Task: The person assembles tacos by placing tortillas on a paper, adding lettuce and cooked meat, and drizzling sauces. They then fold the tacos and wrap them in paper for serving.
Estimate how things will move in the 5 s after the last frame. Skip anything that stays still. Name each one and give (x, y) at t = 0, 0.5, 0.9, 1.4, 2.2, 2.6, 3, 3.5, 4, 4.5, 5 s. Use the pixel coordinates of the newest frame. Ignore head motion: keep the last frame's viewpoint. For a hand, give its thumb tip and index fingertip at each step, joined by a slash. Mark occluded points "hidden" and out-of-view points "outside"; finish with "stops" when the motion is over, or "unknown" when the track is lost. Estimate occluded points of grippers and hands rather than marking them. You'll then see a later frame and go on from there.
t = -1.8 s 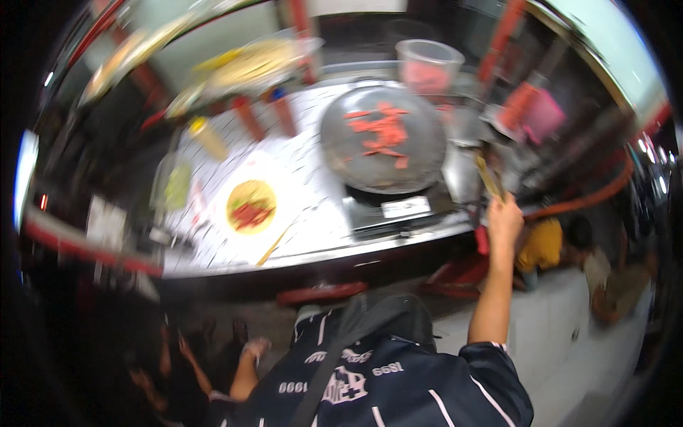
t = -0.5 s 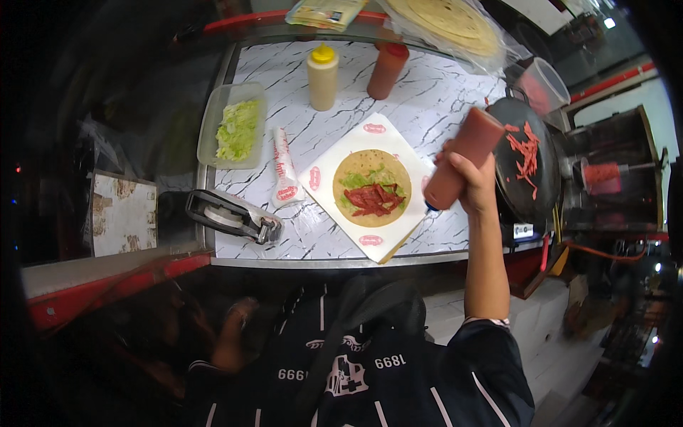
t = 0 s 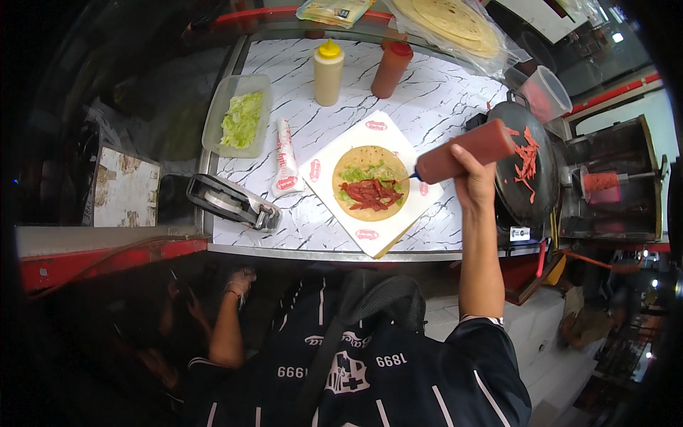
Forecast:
dark red sauce bottle with blue cap: (463, 153) (419, 79) (427, 82) (426, 74) stops
orange-red sauce bottle with red cap: (391, 69) (391, 69) (391, 69) (399, 109) (456, 177) (456, 174) (452, 172) (436, 162) (504, 106) (396, 71) (383, 70)
left hand: (254, 277)/(254, 275) (243, 292)/(244, 291) (251, 307)/(250, 306) (253, 297)/(253, 294) (257, 298)/(256, 297) (251, 294)/(251, 293) (248, 293)/(251, 289) (258, 298)/(258, 293) (254, 299)/(255, 295) (243, 284)/(240, 284) (258, 309)/(260, 303)
right hand: (449, 147)/(461, 132) (436, 81)/(419, 79) (399, 96)/(415, 92) (420, 144)/(439, 111) (457, 173)/(472, 156) (461, 173)/(481, 153) (457, 170)/(477, 152) (441, 161)/(464, 137) (536, 96)/(535, 60) (404, 66)/(383, 61) (330, 97)/(349, 86)

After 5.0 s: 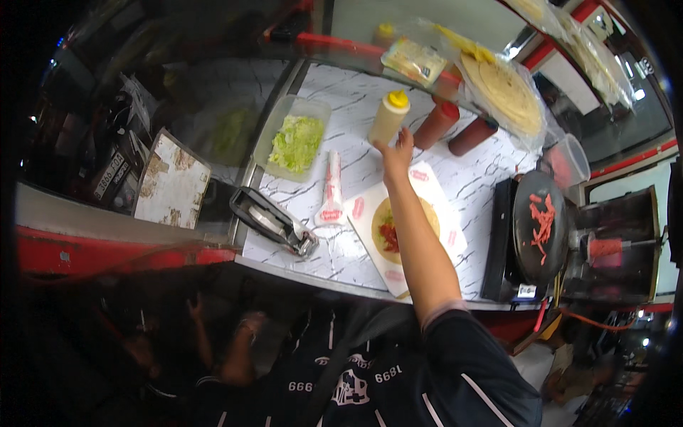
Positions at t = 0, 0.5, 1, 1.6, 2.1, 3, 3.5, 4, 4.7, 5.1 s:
mayonnaise bottle with yellow cap: (388, 120) (505, 211) (546, 248) (487, 238) (484, 233) (451, 227) (441, 211) (404, 154) (372, 116) (379, 114)
left hand: (259, 325)/(261, 319) (253, 316)/(253, 316) (269, 300)/(267, 302) (256, 313)/(258, 310) (264, 294)/(266, 291) (264, 312)/(263, 312) (258, 313)/(257, 310) (255, 307)/(256, 306) (261, 313)/(259, 312) (331, 262)/(333, 253)
right hand: (375, 138)/(392, 130) (488, 185)/(490, 159) (522, 244)/(542, 217) (489, 232)/(503, 217) (493, 231)/(507, 213) (461, 223)/(475, 202) (446, 208)/(461, 176) (420, 136)/(404, 133) (388, 119)/(376, 123) (543, 259)/(542, 249)

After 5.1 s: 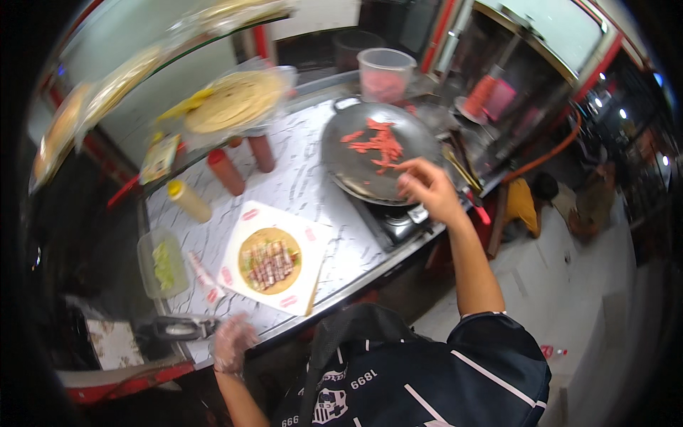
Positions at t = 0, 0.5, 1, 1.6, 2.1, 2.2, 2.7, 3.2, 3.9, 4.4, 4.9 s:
gold metal tongs: (461, 169) (465, 172) (420, 140) (390, 143) (403, 147) (424, 151) (428, 156) (414, 137) (392, 131) (485, 176) (474, 174)
pile of red meat strips: (377, 143) (377, 143) (384, 136) (375, 141) (392, 144) (399, 149) (400, 149) (389, 141) stops
left hand: (240, 323)/(245, 315) (223, 276)/(230, 277) (232, 275)/(236, 279) (243, 277)/(246, 277) (243, 276)/(246, 278) (242, 278)/(245, 280) (234, 280)/(238, 282) (231, 280)/(234, 281) (237, 273)/(236, 273) (255, 278)/(253, 268) (255, 263)/(251, 266)
right hand: (402, 180)/(397, 172) (479, 183)/(487, 181) (438, 155)/(436, 144) (410, 152)/(409, 140) (424, 157)/(421, 148) (444, 169)/(441, 157) (449, 169)/(446, 156) (435, 150)/(434, 137) (411, 141)/(410, 130) (495, 187)/(501, 183) (484, 183)/(494, 177)

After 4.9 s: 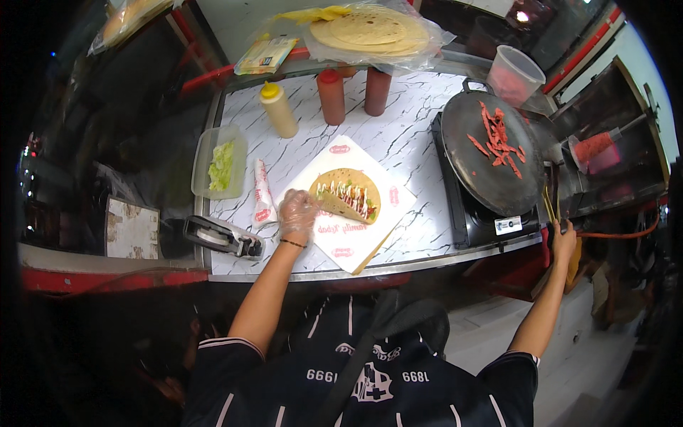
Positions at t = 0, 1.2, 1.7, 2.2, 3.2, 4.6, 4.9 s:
tortilla topped with lettuce and meat: (346, 197) (348, 205) (347, 230) (335, 227) hidden hidden hidden
white wrapping paper with red print: (346, 203) (346, 209) (342, 200) (342, 201) (348, 197) (343, 173) (329, 171)
left hand: (316, 202)/(311, 202) (335, 209)/(342, 200) (337, 237)/(342, 227) (325, 245)/(334, 232) (337, 206)/(335, 195) (310, 175)/(315, 169) (316, 177)/(313, 176)
right hand: (557, 220)/(567, 219) (358, 199)/(361, 185) (349, 267)/(344, 260) (345, 249)/(347, 243) (354, 208)/(357, 195) (347, 179)/(342, 170) (346, 171)/(341, 160)

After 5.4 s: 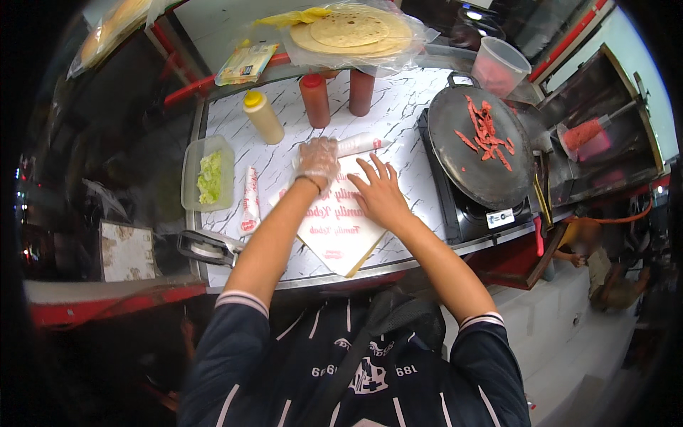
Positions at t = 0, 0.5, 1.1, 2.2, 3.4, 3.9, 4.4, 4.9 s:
white wrapping paper with red print: (343, 147) (321, 204) (199, 268) (326, 241) (354, 211) (348, 230) (344, 215) (345, 206)
left hand: (334, 158)/(332, 142) (336, 223)/(335, 213) (234, 288)/(224, 281) (317, 243)/(339, 253) (332, 202)/(339, 182) (339, 246)/(334, 251) (330, 233)/(322, 241) (368, 257)/(357, 230)
right hand: (356, 196)/(350, 175) (325, 208)/(337, 197) (231, 259)/(240, 257) (340, 236)/(349, 224) (348, 211)/(351, 189) (369, 252)/(371, 246) (344, 225)/(343, 204) (267, 254)/(260, 240)

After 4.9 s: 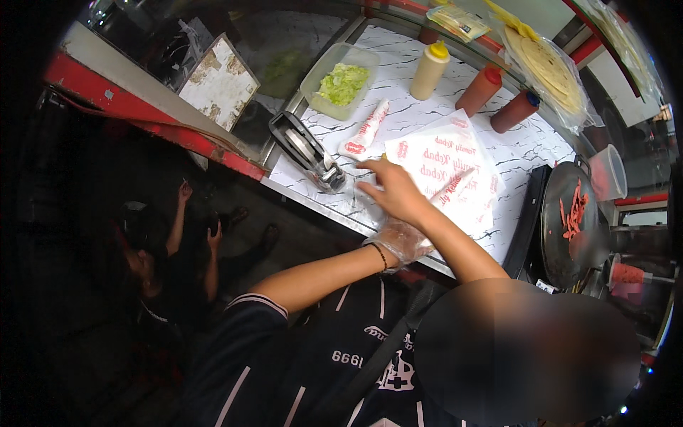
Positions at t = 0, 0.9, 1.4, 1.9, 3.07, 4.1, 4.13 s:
gold metal tongs: (574, 302) (574, 302) (574, 302) (574, 302) (580, 240) (587, 257) (587, 257)
white wrapping paper with red print: (445, 193) (446, 197) (443, 198) (437, 175) (361, 131) stops
small tortilla with brown spots: (547, 66) (547, 66) (547, 66) (547, 66) (547, 66) (561, 78) (565, 80)
left hand: (431, 249)/(436, 221) (427, 248)/(434, 220) (422, 248)/(436, 219) (432, 191)/(444, 175) (538, 68)/(529, 57) (523, 59)/(517, 53) (527, 57)/(522, 51)
right hand: (360, 186)/(359, 168) (427, 214)/(429, 211) (440, 195)/(447, 202) (478, 245)/(482, 249) (575, 263)/(581, 258) (581, 283)/(587, 276) (580, 281)/(587, 274)

